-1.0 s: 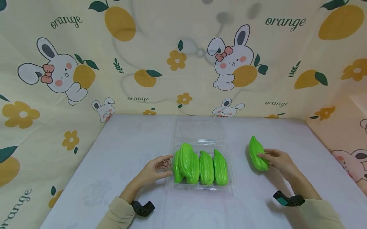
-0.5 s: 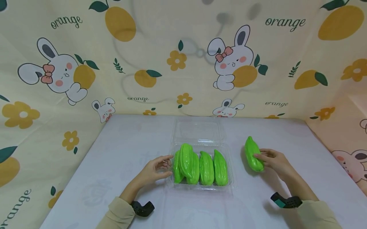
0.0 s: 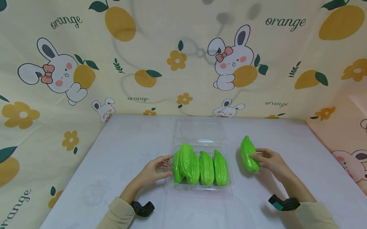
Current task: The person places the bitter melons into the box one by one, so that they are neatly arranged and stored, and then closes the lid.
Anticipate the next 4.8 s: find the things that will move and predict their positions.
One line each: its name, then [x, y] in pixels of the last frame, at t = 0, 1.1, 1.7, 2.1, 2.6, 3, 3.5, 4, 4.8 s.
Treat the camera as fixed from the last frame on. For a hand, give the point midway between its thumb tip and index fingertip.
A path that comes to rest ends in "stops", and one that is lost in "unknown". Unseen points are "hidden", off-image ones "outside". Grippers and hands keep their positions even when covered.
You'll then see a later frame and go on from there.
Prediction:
green bitter melon: [249, 155] [240, 156] [236, 156] [234, 156] [228, 159] [221, 160] [216, 162] stops
right hand: [256, 153] [247, 154] [243, 153] [241, 154] [234, 155] [228, 158] [222, 158] [219, 160] [220, 160]

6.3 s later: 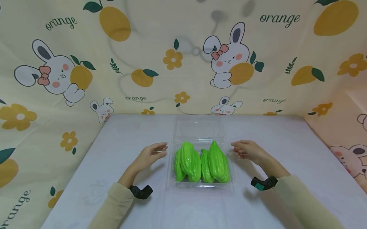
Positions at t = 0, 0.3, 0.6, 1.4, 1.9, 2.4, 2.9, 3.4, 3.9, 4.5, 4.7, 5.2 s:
left hand: [170, 148] [168, 140] [170, 136] [177, 133] [177, 132] [177, 131] [178, 130] [177, 130] [178, 131] stops
right hand: [234, 146] [235, 141] [233, 137] [228, 136] [228, 135] [229, 135] [229, 135] [230, 135] [231, 135] [232, 136] [231, 136] [234, 134]

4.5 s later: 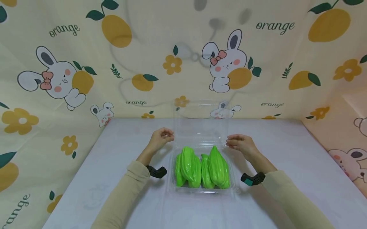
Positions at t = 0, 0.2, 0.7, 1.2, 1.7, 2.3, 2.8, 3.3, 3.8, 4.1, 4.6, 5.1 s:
left hand: [177, 136] [177, 136] [178, 137] [178, 136] [177, 130] [176, 129] [176, 132] [175, 134] [173, 135] [173, 136] [173, 141] [173, 145]
right hand: [231, 139] [230, 140] [233, 137] [236, 130] [236, 129] [236, 132] [236, 133] [237, 136] [241, 137] [241, 139] [241, 142] [241, 145]

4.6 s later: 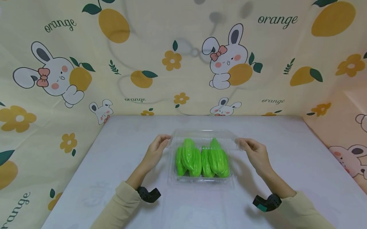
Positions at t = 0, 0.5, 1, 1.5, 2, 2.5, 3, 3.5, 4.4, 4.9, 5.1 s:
left hand: [173, 138] [173, 143] [174, 149] [175, 153] [174, 158] [175, 161] [176, 162] [175, 160] [177, 167] [180, 172] [180, 172]
right hand: [242, 140] [241, 143] [239, 148] [239, 152] [240, 158] [241, 164] [239, 169] stops

